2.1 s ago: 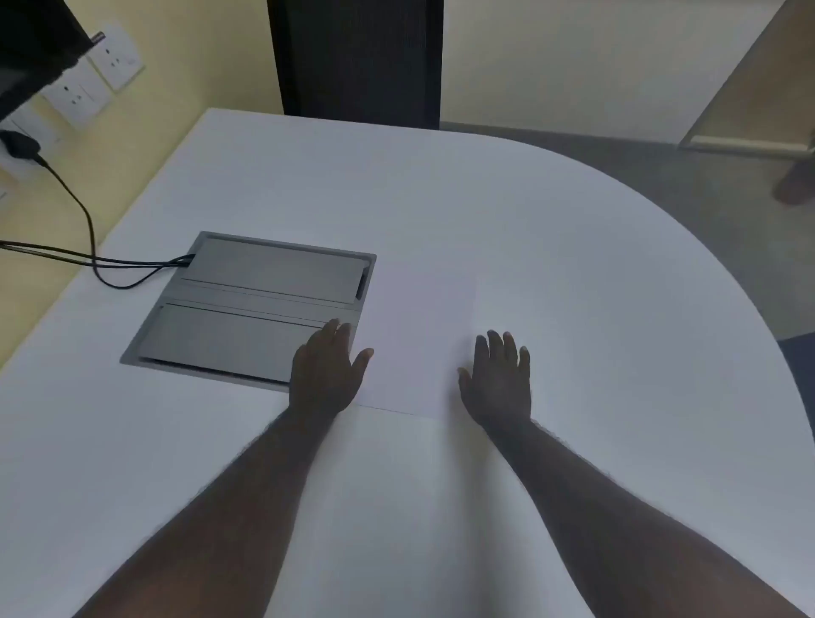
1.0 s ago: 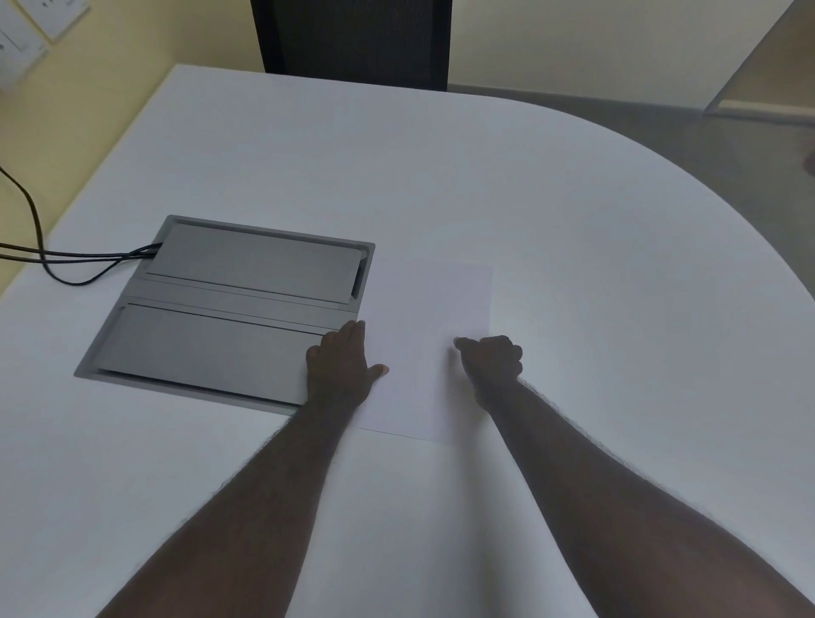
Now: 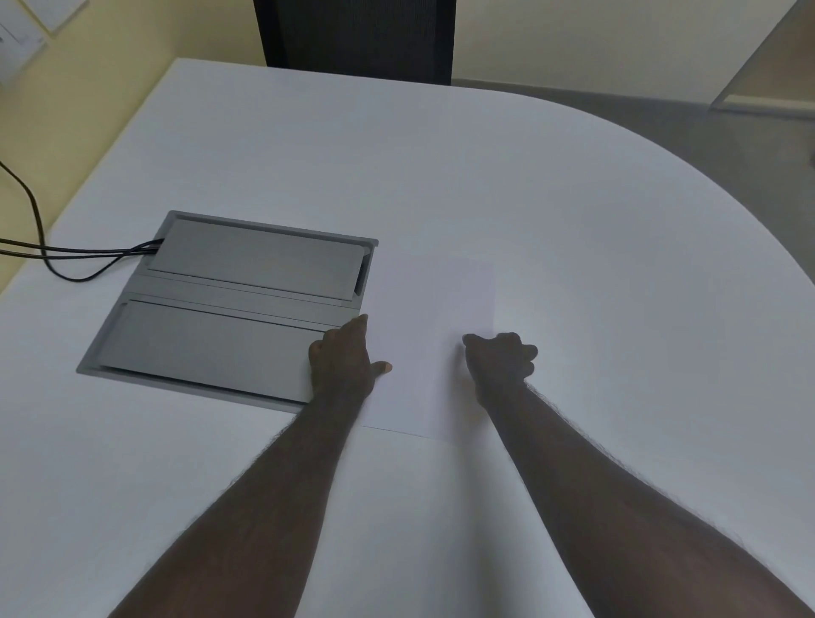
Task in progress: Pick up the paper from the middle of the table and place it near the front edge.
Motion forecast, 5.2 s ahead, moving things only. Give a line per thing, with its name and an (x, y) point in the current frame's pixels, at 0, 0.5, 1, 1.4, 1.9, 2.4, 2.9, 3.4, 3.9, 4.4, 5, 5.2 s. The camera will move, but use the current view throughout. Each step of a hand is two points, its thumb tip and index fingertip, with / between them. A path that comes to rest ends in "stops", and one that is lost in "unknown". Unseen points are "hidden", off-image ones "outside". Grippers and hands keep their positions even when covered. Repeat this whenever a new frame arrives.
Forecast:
white paper sheet: (425, 343) (423, 344) (428, 344) (433, 334) (440, 353) (430, 396) (463, 535) outside outside outside (41, 582) (105, 536)
left hand: (387, 357)/(357, 311) (387, 356)/(357, 308) (389, 358)/(358, 310) (366, 331)/(347, 318) (337, 352)/(339, 374) (279, 420)/(288, 445) outside outside unknown
right hand: (475, 347)/(490, 351) (459, 326)/(477, 342) (487, 332)/(486, 338) (502, 332)/(501, 336) (541, 354)/(542, 363) (580, 425)/(580, 450) outside outside unknown

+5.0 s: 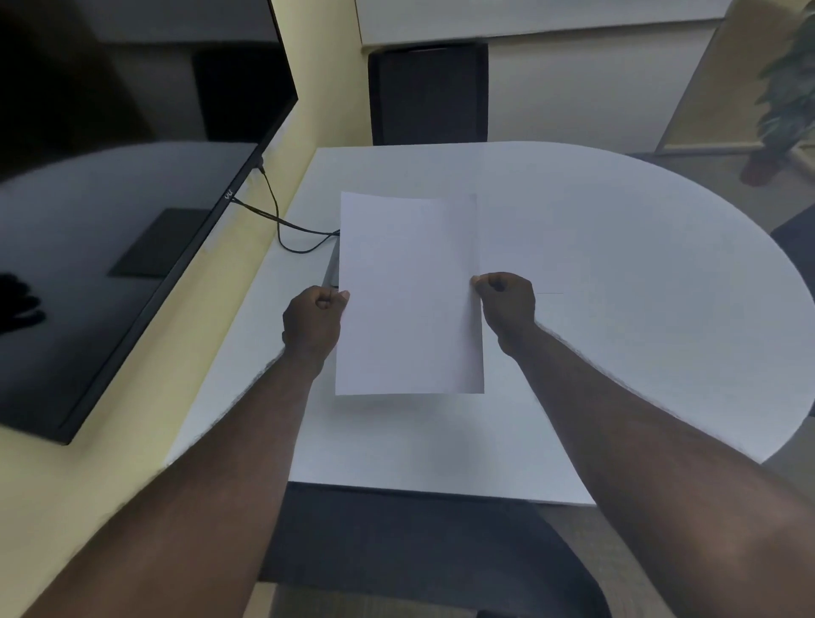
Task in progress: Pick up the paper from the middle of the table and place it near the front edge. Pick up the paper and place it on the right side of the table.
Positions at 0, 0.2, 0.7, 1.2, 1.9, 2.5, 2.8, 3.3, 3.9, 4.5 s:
white paper sheet: (410, 292) (405, 295) (397, 320) (401, 348) (400, 364) (397, 365) (404, 382) stops
left hand: (343, 292)/(339, 306) (347, 297)/(342, 310) (355, 322)/(350, 332) (364, 348)/(360, 356) (361, 361)/(356, 369) (361, 366)/(351, 368) (361, 358)/(350, 368) (377, 333)/(365, 321) (475, 298)/(454, 250) (623, 290)/(584, 238)
right hand: (476, 285)/(480, 300) (468, 291)/(467, 302) (453, 322)/(458, 329) (454, 348)/(455, 354) (453, 360)/(454, 367) (449, 361)/(455, 359) (448, 352)/(459, 354) (469, 343)/(486, 322) (569, 307)/(595, 268) (748, 289)/(782, 241)

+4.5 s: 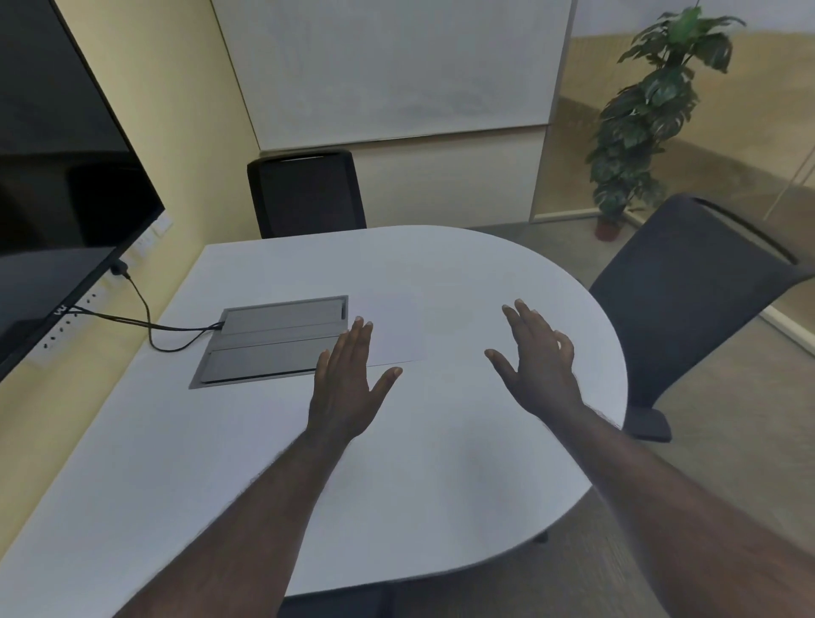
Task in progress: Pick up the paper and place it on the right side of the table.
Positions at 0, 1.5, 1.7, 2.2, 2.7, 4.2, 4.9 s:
white paper sheet: (387, 326) (387, 326) (387, 326) (387, 326) (387, 326) (388, 308) (436, 292)
left hand: (394, 365)/(364, 323) (376, 308)/(351, 287) (375, 313)/(352, 293) (377, 336)/(354, 314) (377, 344)/(355, 326) (369, 325)/(344, 320) (395, 287)/(395, 289)
right hand: (493, 350)/(509, 310) (436, 295)/(443, 271) (431, 300)/(436, 279) (424, 323)/(434, 317) (410, 324)/(425, 318) (416, 296)/(414, 295) (476, 277)/(478, 286)

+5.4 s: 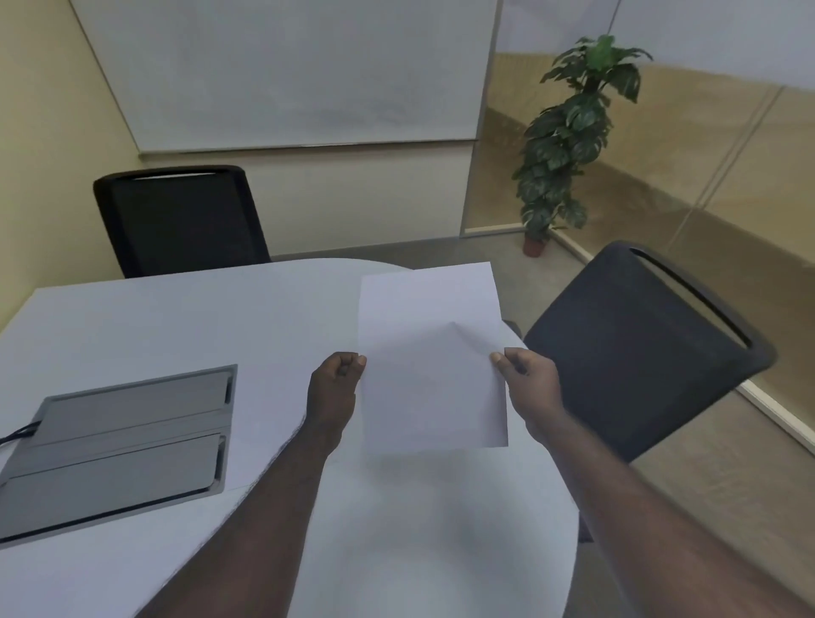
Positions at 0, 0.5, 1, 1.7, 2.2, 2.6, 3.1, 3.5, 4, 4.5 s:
white paper sheet: (432, 357) (569, 375) (687, 336) (697, 271) (709, 251) (709, 236) (644, 214) (607, 207) (576, 207) (536, 240)
left hand: (361, 357)/(364, 364) (504, 368)/(506, 380) (608, 330)/(610, 341) (636, 263)/(636, 274) (656, 245)/(662, 254) (670, 237)/(675, 247) (614, 221)/(618, 230) (586, 218)/(589, 224) (570, 224)/(576, 227) (542, 270)/(546, 272)
right hand: (495, 358)/(490, 367) (645, 372)/(645, 381) (769, 337)/(764, 347) (761, 266)/(752, 276) (754, 241)/(749, 250) (742, 225)/(741, 234) (667, 204)/(665, 211) (623, 198)/(621, 205) (578, 197)/(578, 204) (528, 223)/(526, 232)

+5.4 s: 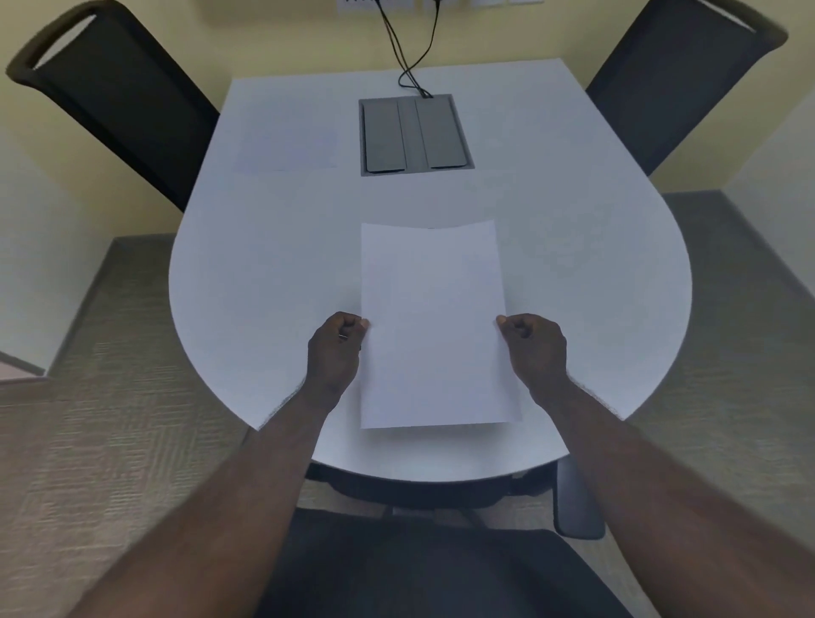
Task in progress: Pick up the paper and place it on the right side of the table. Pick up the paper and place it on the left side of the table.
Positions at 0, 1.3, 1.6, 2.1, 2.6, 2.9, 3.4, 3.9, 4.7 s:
white paper sheet: (434, 324) (419, 350) (420, 354) (420, 349) (436, 350) stops
left hand: (363, 321)/(366, 327) (364, 342)/(362, 352) (364, 346)/(363, 356) (367, 346)/(362, 352) (367, 344)/(359, 353) (365, 331)/(359, 344) (408, 294)/(387, 254) (527, 213)/(504, 130) outside
right hand: (501, 317)/(499, 328) (472, 345)/(472, 355) (473, 347)/(475, 357) (472, 346)/(479, 357) (475, 340)/(484, 357) (485, 328)/(494, 339) (512, 295)/(535, 251) (694, 223)/(746, 151) outside

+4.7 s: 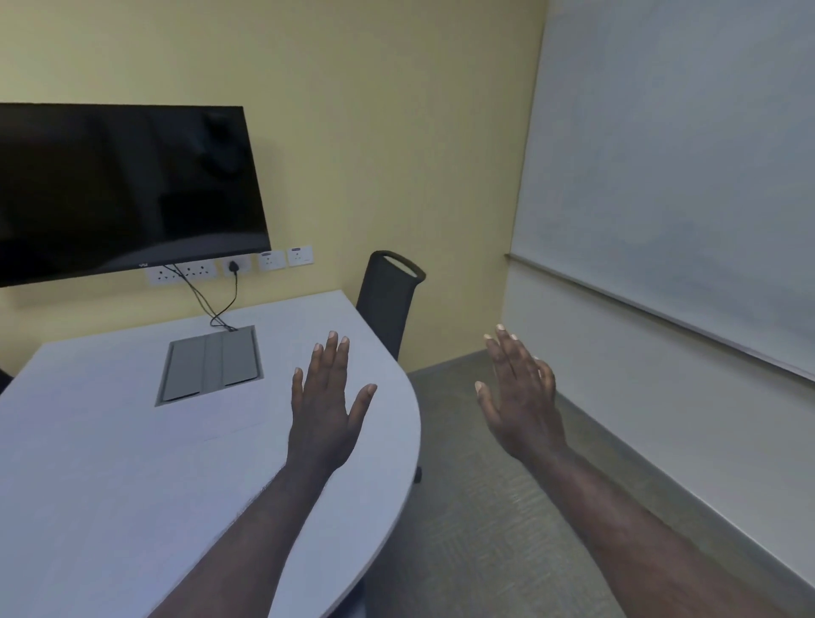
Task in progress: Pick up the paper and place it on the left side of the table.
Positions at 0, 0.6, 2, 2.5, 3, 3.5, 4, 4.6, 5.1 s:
left hand: (369, 383)/(346, 339) (420, 344)/(399, 313) (407, 290)/(385, 275) (355, 296)/(332, 286) (329, 307)/(306, 302) (312, 315)/(288, 314) (282, 342)/(257, 347) (257, 388)/(227, 405) (228, 411)/(228, 431)
right hand: (486, 386)/(496, 339) (519, 339)/(531, 304) (457, 282)/(459, 262) (397, 281)/(395, 265) (359, 285)/(353, 271) (324, 295)/(313, 283) (288, 318)/(275, 308) (250, 358)/(236, 355) (237, 385)/(221, 383)

